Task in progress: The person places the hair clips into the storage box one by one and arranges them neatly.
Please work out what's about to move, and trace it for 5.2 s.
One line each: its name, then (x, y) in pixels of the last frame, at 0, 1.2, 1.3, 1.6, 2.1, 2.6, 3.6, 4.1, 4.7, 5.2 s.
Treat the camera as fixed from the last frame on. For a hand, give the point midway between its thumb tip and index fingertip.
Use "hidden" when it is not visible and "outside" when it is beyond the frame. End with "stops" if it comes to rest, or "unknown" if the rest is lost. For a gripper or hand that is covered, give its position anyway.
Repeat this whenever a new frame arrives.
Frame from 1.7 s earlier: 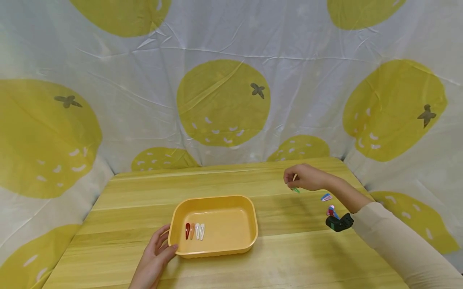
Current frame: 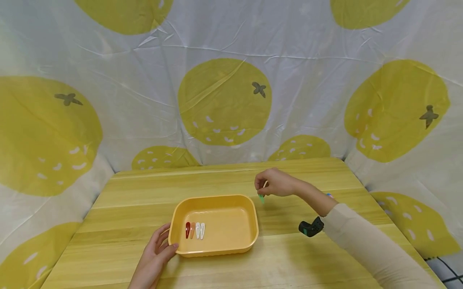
green hair clip: (261, 197) (232, 207) (228, 207) (218, 210) (206, 217) (205, 224) (211, 233) (206, 233) stops
right hand: (254, 194) (224, 201) (221, 201) (211, 204) (199, 212) (197, 218) (203, 228) stops

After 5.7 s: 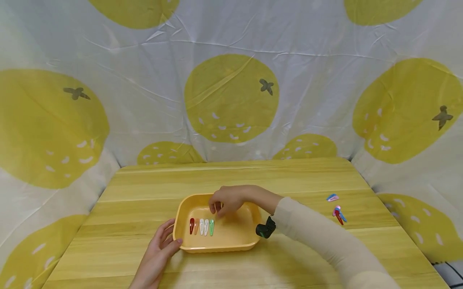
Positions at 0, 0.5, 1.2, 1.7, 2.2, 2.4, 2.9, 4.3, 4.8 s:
right hand: (212, 216) (221, 209) (241, 197) (253, 192) (271, 189) (282, 189) (309, 194) (333, 215) (331, 211)

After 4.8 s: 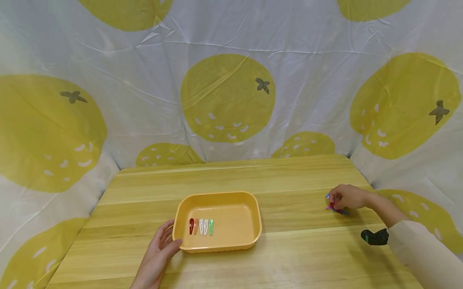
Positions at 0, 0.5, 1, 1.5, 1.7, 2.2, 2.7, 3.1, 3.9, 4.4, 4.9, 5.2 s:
red hair clip: (333, 206) (330, 199) (317, 194) (305, 192) (302, 191) (293, 193) (281, 193) (270, 193) (240, 196) (227, 205) (222, 207) (219, 211)
right hand: (330, 208) (326, 200) (313, 192) (300, 189) (297, 188) (289, 190) (277, 190) (265, 190) (235, 194) (222, 202) (215, 205) (213, 207)

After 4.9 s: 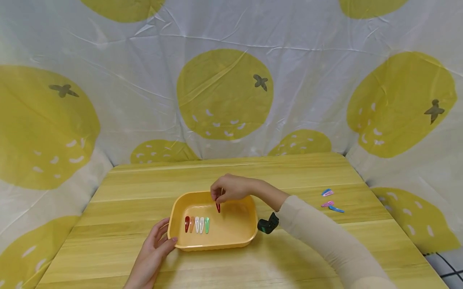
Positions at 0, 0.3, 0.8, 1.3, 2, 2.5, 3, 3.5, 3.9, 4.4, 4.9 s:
red hair clip: (218, 206) (215, 209) (212, 215) (210, 219) (213, 226) stops
right hand: (212, 203) (209, 205) (205, 211) (203, 215) (207, 222) (206, 222) (207, 222) (208, 221) (210, 217) (212, 214) (218, 210)

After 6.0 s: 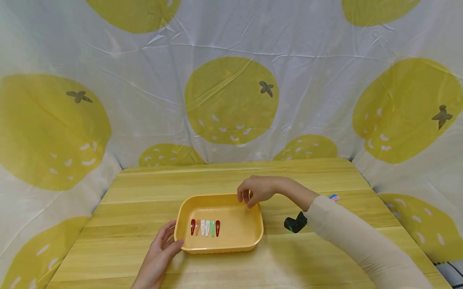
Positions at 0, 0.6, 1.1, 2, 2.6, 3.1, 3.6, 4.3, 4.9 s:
right hand: (240, 206) (247, 202) (259, 201) (284, 197) (306, 193) (319, 196) (327, 201) (336, 213) (333, 212)

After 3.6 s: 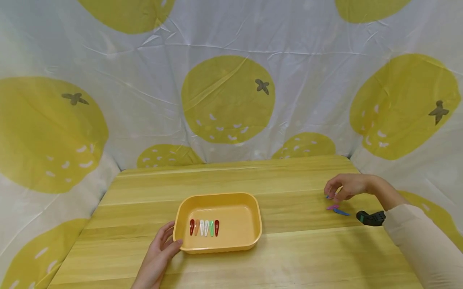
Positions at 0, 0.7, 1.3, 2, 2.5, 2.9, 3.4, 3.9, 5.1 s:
blue hair clip: (341, 212) (340, 212) (338, 209) (335, 200) (325, 194) (319, 193) (310, 191) (299, 188) (271, 193)
right hand: (326, 200) (335, 212) (331, 210) (327, 200) (316, 194) (311, 193) (303, 191) (292, 188) (267, 191)

